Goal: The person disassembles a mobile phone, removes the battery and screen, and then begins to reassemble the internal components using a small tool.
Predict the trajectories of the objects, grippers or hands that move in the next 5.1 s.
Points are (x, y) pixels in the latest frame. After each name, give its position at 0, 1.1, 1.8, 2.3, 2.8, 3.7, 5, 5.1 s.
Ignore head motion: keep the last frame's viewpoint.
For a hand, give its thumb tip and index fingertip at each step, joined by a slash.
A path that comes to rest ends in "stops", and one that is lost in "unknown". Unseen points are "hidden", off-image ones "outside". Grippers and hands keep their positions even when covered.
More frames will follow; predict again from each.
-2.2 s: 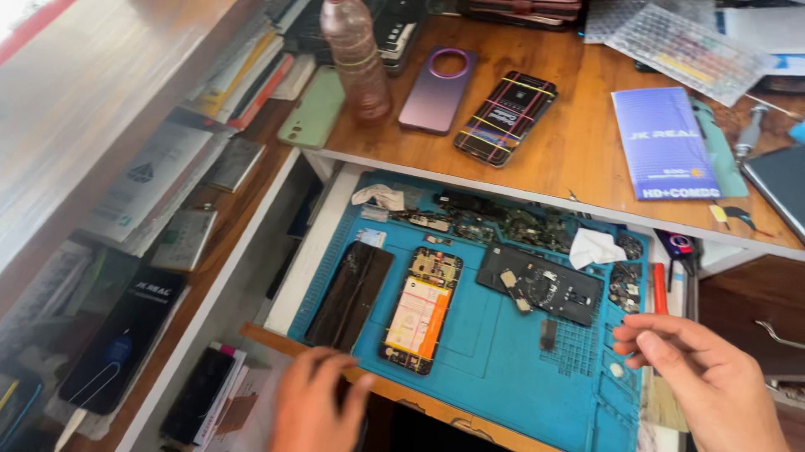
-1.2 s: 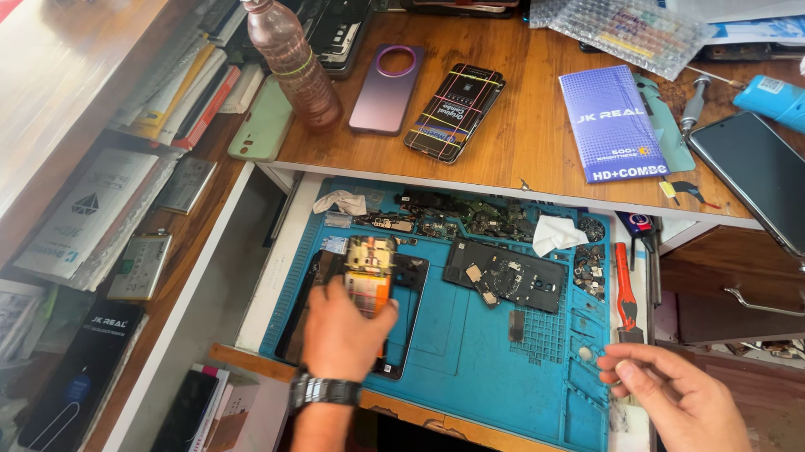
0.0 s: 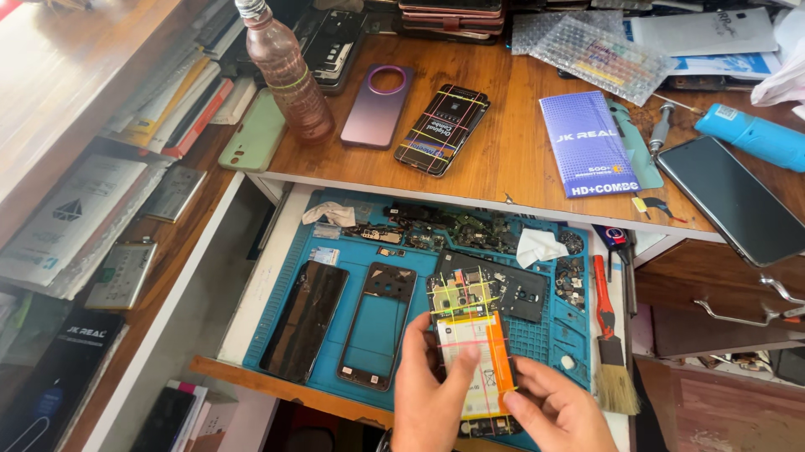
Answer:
opened phone with white and orange battery: (473, 354) (487, 393) (506, 385) (521, 395) (495, 369) (514, 362) (465, 320) (459, 320)
yellow rubber bands: (468, 314) (486, 357) (508, 359) (522, 385) (496, 345) (535, 325) (538, 348) (540, 353)
left hand: (480, 354)/(436, 314) (449, 347)/(496, 338) (459, 343)/(512, 344) (481, 361)/(548, 374) (458, 332)/(521, 342) (466, 331)/(522, 318) (423, 270)/(485, 279) (411, 268)/(477, 278)
right hand: (510, 397)/(506, 359) (527, 395)/(477, 325) outside/(520, 384) (576, 353)/(533, 297) (536, 355)/(525, 324) (588, 306)/(565, 317) (520, 380)/(520, 375) (531, 385)/(533, 383)

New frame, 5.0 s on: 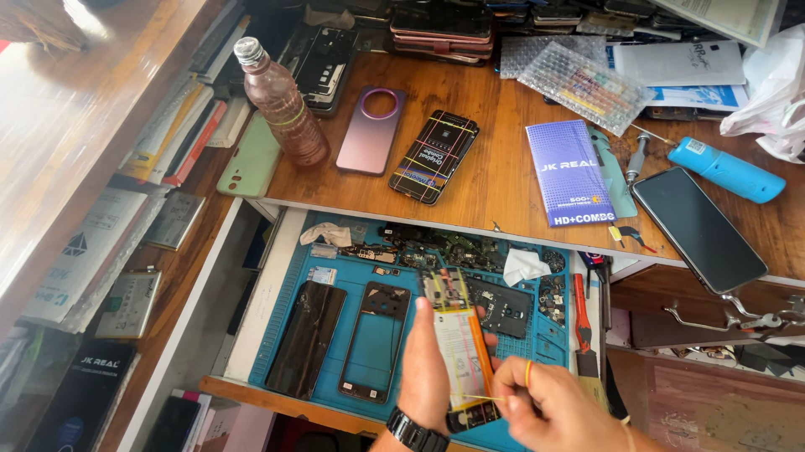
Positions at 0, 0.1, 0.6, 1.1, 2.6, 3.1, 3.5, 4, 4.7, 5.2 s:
opened phone with white and orange battery: (458, 349) (452, 350) (433, 336) (429, 343) (466, 374) (484, 373) (459, 379) (464, 373) (502, 374) (423, 364)
yellow rubber bands: (527, 375) (529, 377) (521, 428) (567, 393) (554, 380) (526, 346) (533, 359) (546, 386) (528, 335) (510, 419)
left hand: (417, 300)/(477, 308) (406, 299)/(470, 307) (378, 316)/(441, 287) (371, 316)/(440, 292) (449, 353)/(467, 327) (465, 390)/(461, 331) (465, 375)/(497, 362) (405, 352)/(485, 338) (482, 384)/(495, 337) (367, 341)/(453, 329)
right hand: (510, 407)/(510, 402) (521, 409)/(522, 407) (489, 446)/(493, 449) (522, 408)/(518, 398) (512, 398)/(504, 394) (503, 365)/(506, 356) (552, 356)/(549, 383) (506, 396)/(500, 382) (532, 352)/(527, 379) (526, 413)/(514, 407)

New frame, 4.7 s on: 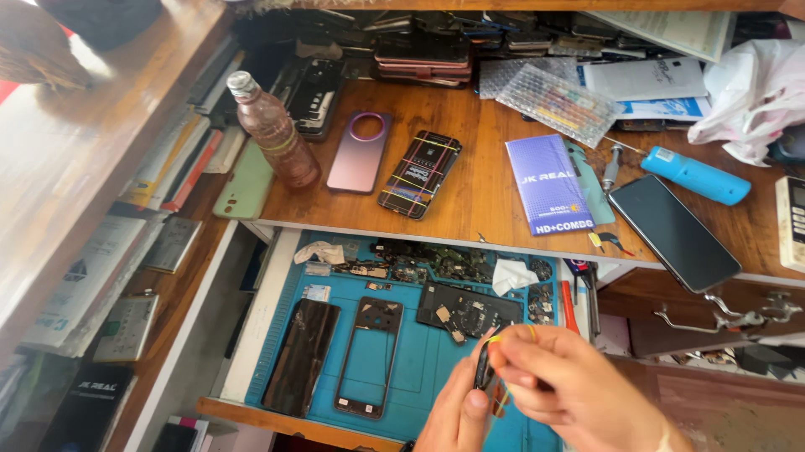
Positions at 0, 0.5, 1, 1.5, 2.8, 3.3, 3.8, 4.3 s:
opened phone with white and orange battery: (488, 377) (412, 370) (444, 399) (449, 392) (301, 424) (301, 439) (290, 433) (316, 412)
black phone mid-frame: (369, 357) (369, 357) (369, 357) (369, 357) (369, 357) (337, 357) (414, 278) (471, 350)
yellow rubber bands: (511, 336) (500, 423) (511, 383) (510, 383) (475, 187) stops
left hand: (468, 386)/(481, 342) (358, 350)/(440, 335) (389, 368)/(463, 356) (390, 370)/(460, 356) (228, 417)/(287, 368) (228, 435)/(288, 384) (214, 434)/(270, 380) (248, 404)/(303, 359)
right hand: (513, 352)/(510, 378) (514, 414)/(503, 410) outside/(468, 359) (521, 378)/(513, 391) (445, 350)/(440, 339) (394, 371)/(384, 365) (464, 292)/(455, 289) (521, 373)/(510, 369)

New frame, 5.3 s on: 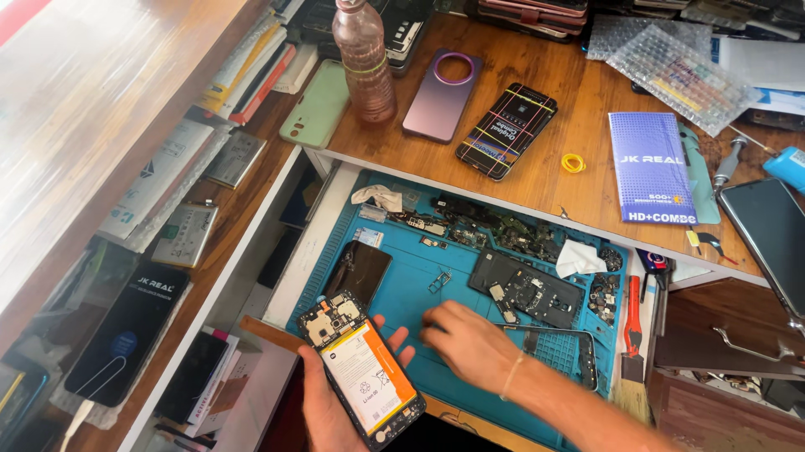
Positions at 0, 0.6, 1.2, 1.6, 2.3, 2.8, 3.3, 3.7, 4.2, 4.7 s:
opened phone with white and orange battery: (362, 370) (457, 371) (483, 376) (511, 378) (529, 381) (532, 372) (547, 369) (557, 373) (555, 377) (563, 380)
thin black antenna cable: hidden hidden hidden (535, 408) (533, 422) (603, 401) (608, 387) (594, 369) (597, 375) hidden
left hand: (296, 344)/(357, 318) (445, 338)/(432, 311) (468, 347)/(485, 352) (528, 379)/(517, 362) (559, 386)/(548, 381) (563, 369)/(526, 309) (594, 384)/(531, 293) (594, 383)/(544, 303) (602, 395)/(565, 358) (606, 400)/(564, 363)
right hand: (437, 348)/(429, 337) (533, 423)/(532, 413) (605, 444)/(595, 433) (561, 368)/(549, 364) (567, 357)/(557, 359) (613, 357)/(597, 354) (601, 354)/(587, 348) (600, 352)/(595, 339) (604, 363)/(599, 353) (610, 365)/(615, 327)

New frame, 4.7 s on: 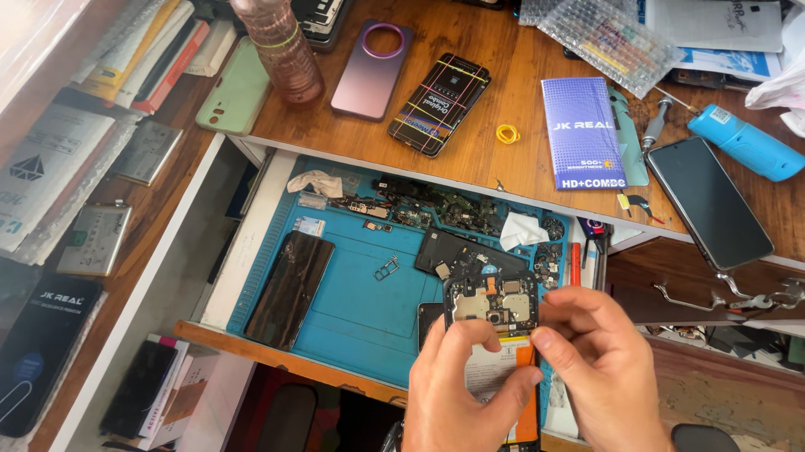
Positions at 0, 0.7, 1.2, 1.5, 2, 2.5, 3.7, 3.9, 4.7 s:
opened phone with white and orange battery: (496, 358) (509, 363) (514, 365) (521, 363) (539, 369) (537, 371) (547, 379) (553, 387) (551, 400)
left hand: (533, 373)/(490, 342) (541, 393)/(506, 364) (555, 401)/(514, 373) (557, 402)/(527, 378) (566, 403)/(544, 400) (567, 409)/(545, 402) (565, 414)/(558, 407) (564, 405)/(553, 403) (572, 434)/(544, 405)
right hand: (542, 336)/(546, 298) (562, 351)/(551, 321) (570, 357)/(557, 326) (571, 361)/(559, 331) (582, 368)/(566, 335) (587, 374)/(567, 346) (593, 380)/(581, 344) (592, 382)/(576, 349) (601, 401)/(581, 361)

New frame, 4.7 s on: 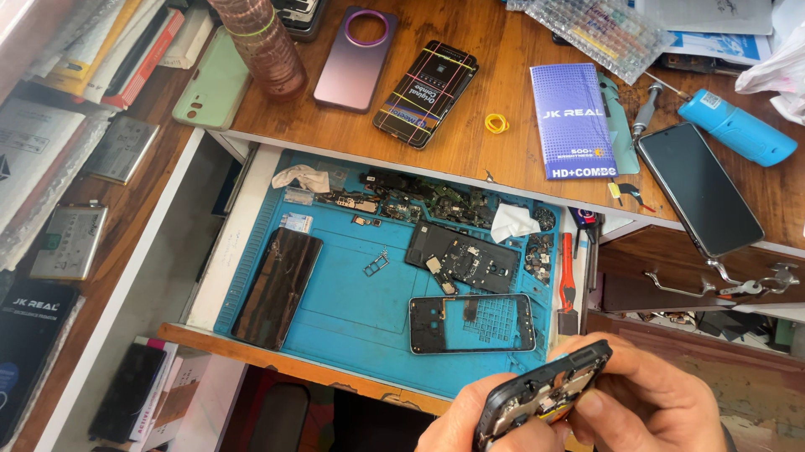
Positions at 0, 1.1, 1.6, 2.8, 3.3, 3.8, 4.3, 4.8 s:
opened phone with white and orange battery: (542, 397) (539, 392) (520, 380) (505, 377) (523, 384) (517, 381) (532, 384) (537, 389)
left hand: (563, 432)/(534, 404) (548, 419)/(535, 382) (555, 414)/(527, 411) (568, 419)/(501, 393) (562, 415)/(539, 397) (542, 410)/(525, 370) (568, 420)/(533, 409) (573, 430)/(538, 415)
right hand: (591, 396)/(572, 357) (581, 389)/(566, 350) (579, 398)/(564, 350) (570, 383)/(569, 339) (578, 396)/(561, 368) (587, 402)/(593, 380) (589, 405)/(592, 387) (592, 404)/(605, 379)

